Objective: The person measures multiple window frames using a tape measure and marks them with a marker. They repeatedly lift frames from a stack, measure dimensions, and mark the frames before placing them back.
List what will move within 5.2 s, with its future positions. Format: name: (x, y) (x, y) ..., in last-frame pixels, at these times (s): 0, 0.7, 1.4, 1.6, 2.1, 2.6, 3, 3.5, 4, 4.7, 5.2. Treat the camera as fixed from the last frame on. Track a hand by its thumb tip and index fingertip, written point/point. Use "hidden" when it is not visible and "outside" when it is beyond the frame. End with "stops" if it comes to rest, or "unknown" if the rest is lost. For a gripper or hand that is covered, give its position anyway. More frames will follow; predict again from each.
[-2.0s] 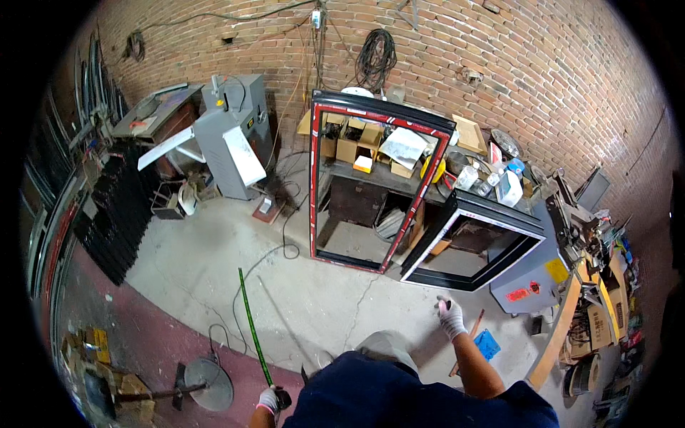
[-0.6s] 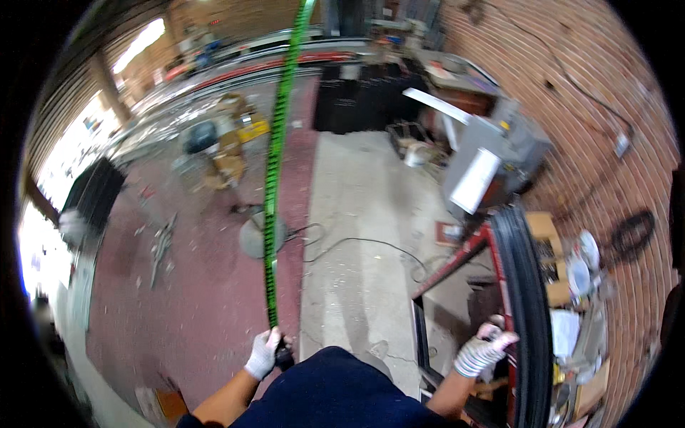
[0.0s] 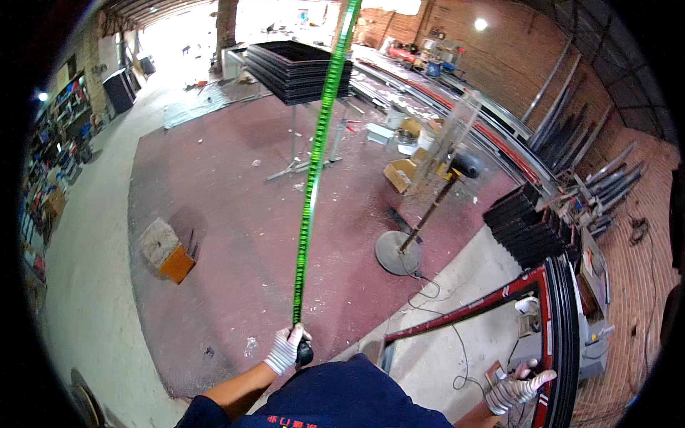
black window frame with red film: (492, 348) (344, 184) (257, 91) (247, 80) (203, 80) (175, 75) (171, 72) (171, 61) (185, 60) (226, 47) (251, 52)
black tape measure with green blade: (303, 352) (217, 234) (195, 156) (181, 143) (146, 91) (142, 65) (151, 53) (155, 52) (168, 39) (209, 23) (247, 25)
black marker pen: hidden hidden hidden hidden hidden hidden hidden hidden hidden (209, 57) (224, 51)
left hand: (299, 324)/(307, 338) (203, 217)/(215, 224) (184, 151)/(192, 151) (170, 143)/(177, 139) (137, 87)/(143, 85) (136, 60)/(140, 58) (151, 48)/(149, 47) (154, 44)/(155, 45) (170, 32)/(171, 32) (211, 18)/(212, 21) (248, 20)/(251, 22)
right hand: (553, 372)/(536, 361) (344, 120)/(338, 122) (234, 16)/(230, 29) (234, 17)/(230, 28) (245, 31)/(238, 37) (227, 48)/(220, 49) (216, 50)/(212, 51) (183, 81)/(183, 80) (177, 82)/(180, 80) (208, 55)/(211, 57) (224, 50)/(225, 51)

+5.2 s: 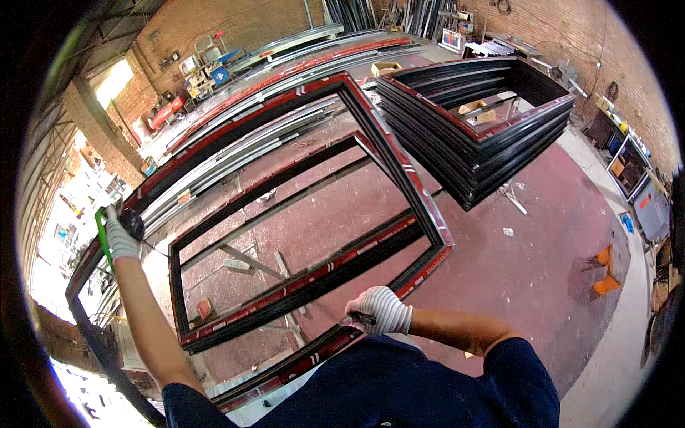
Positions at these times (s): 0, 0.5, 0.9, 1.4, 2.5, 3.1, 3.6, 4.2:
black window frame with red film: (262, 241) (295, 232) (312, 241) (281, 251) (295, 256) stops
black tape measure with green blade: (130, 225) (213, 192) (235, 207) (221, 247) outside outside outside (214, 391)
black marker pen: (362, 318) (346, 254) (352, 257) (350, 247) (294, 274) (265, 354) (240, 372) (310, 297)
left hand: (110, 203)/(121, 201) (193, 179)/(202, 177) (225, 194)/(234, 193) (203, 233)/(214, 231) outside outside outside (220, 379)/(221, 392)
right hand: (348, 321)/(356, 314) (333, 260)/(340, 256) (340, 260)/(346, 256) (341, 248)/(338, 243) (284, 275)/(285, 269) (259, 352)/(251, 349) (232, 373)/(221, 365) (298, 305)/(296, 290)

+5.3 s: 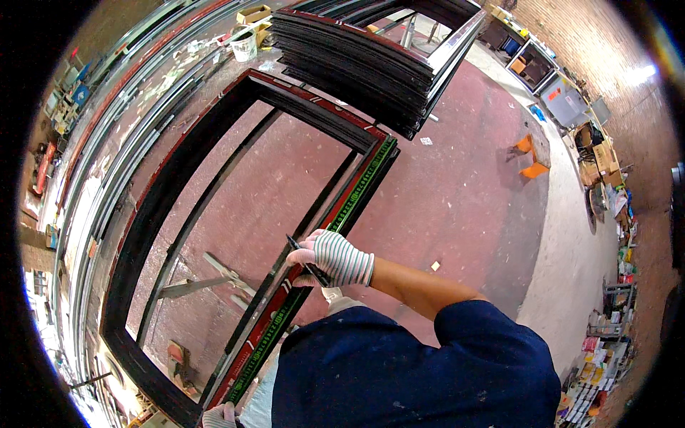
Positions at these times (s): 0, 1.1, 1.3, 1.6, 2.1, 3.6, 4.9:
black tape measure with green blade: (231, 423) (236, 421) (236, 422) (237, 421) (236, 423) (238, 422) (186, 370)
black marker pen: (309, 262) (286, 281) (271, 297) (265, 307) (263, 311) (273, 288) (279, 310)
left hand: (230, 403)/(231, 415) (229, 391)/(231, 409) (230, 392)/(232, 408) (231, 392)/(232, 409) (231, 393)/(232, 407) (232, 393)/(233, 405) (174, 402)/(174, 387)
right hand: (296, 283)/(294, 263) (275, 297)/(268, 289) (266, 316)/(261, 312) (261, 324)/(258, 322) (261, 327)/(258, 325) (261, 300)/(255, 293) (282, 329)/(265, 307)

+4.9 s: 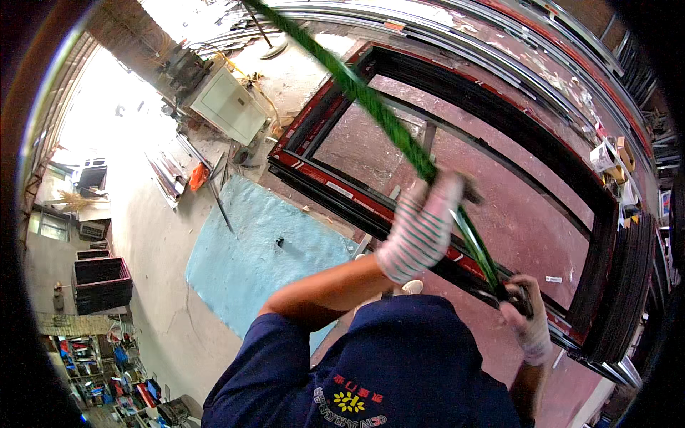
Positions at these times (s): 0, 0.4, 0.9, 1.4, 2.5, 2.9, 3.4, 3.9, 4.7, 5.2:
black tape measure with green blade: (458, 193) (326, 205) (318, 203) (342, 220) (385, 256) (413, 302) (414, 390) outside outside outside
black marker pen: (523, 301) (561, 333) (555, 327) (545, 327) (517, 336) (455, 361) (434, 386) outside outside hidden
left hand: (443, 178)/(461, 184) (312, 164)/(326, 182) (310, 166)/(320, 190) (296, 171)/(298, 195) (355, 179)/(362, 179) (430, 268)/(423, 273) (444, 358)/(440, 370) outside outside outside
right hand: (508, 304)/(518, 283) (553, 332)/(558, 326) (549, 325)/(554, 320) (536, 322)/(546, 318) (513, 340)/(521, 335) (447, 357)/(459, 357) (430, 382)/(442, 379) outside outside outside

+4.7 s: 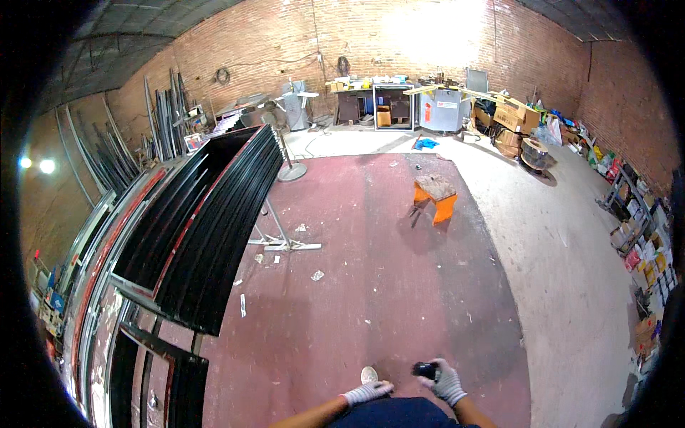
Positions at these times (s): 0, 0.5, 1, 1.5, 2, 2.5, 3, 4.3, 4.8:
black tape measure with green blade: (426, 370) (478, 363) (473, 256) (469, 217) (446, 183) (434, 177) stops
black marker pen: (437, 373) hidden hidden hidden hidden (433, 179) (420, 171) (417, 117) (417, 120)
small black marker cap: hidden hidden (431, 180) (431, 180) (431, 180) (431, 180) (419, 170) (410, 121) (413, 116)
left hand: (386, 387)/(391, 390) (392, 329)/(394, 335) (407, 263)/(407, 269) (403, 200)/(400, 206) (385, 187)/(382, 192) (406, 171)/(405, 176) (409, 157)/(408, 161) (407, 121)/(409, 125) (410, 122)/(410, 124)
right hand: (416, 381)/(429, 366) (473, 365)/(484, 364) (469, 262)/(477, 262) (465, 221)/(473, 221) (444, 187)/(449, 188) (431, 182)/(433, 180) (421, 172)/(419, 171) (415, 117)/(413, 119) (421, 113)/(413, 118)

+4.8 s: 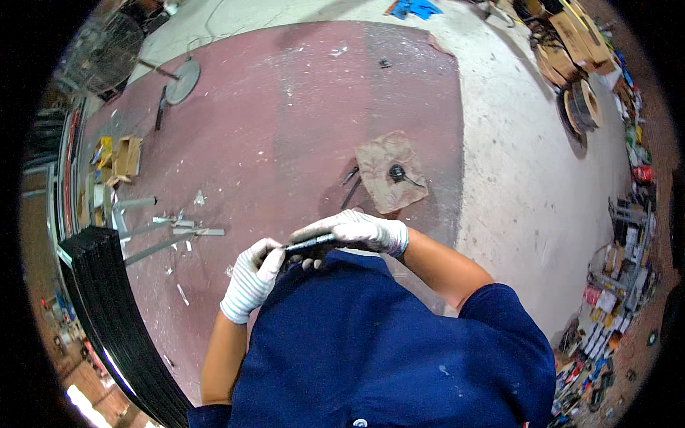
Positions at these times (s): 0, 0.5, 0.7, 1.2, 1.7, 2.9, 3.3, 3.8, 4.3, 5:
black marker pen: (315, 243) (331, 244) (330, 229) (386, 165) (386, 171) hidden hidden hidden hidden hidden
small black marker cap: (292, 248) (311, 245) (315, 227) (380, 167) (381, 175) hidden hidden hidden hidden hidden
left hand: (282, 249)/(285, 256) (303, 246)/(296, 262) (306, 225)/(306, 241) (282, 295)/(281, 301) (289, 310)/(293, 310) (319, 405)/(325, 401) (315, 394)/(319, 390) outside (317, 426)/(320, 423) outside
right hand: (328, 238)/(295, 237) (330, 247)/(316, 241) (333, 232)/(323, 223) (397, 175)/(390, 162) (365, 222)/(363, 213) (227, 334)/(226, 327) (220, 393)/(218, 385) (248, 402)/(247, 397) (250, 424)/(248, 421) outside

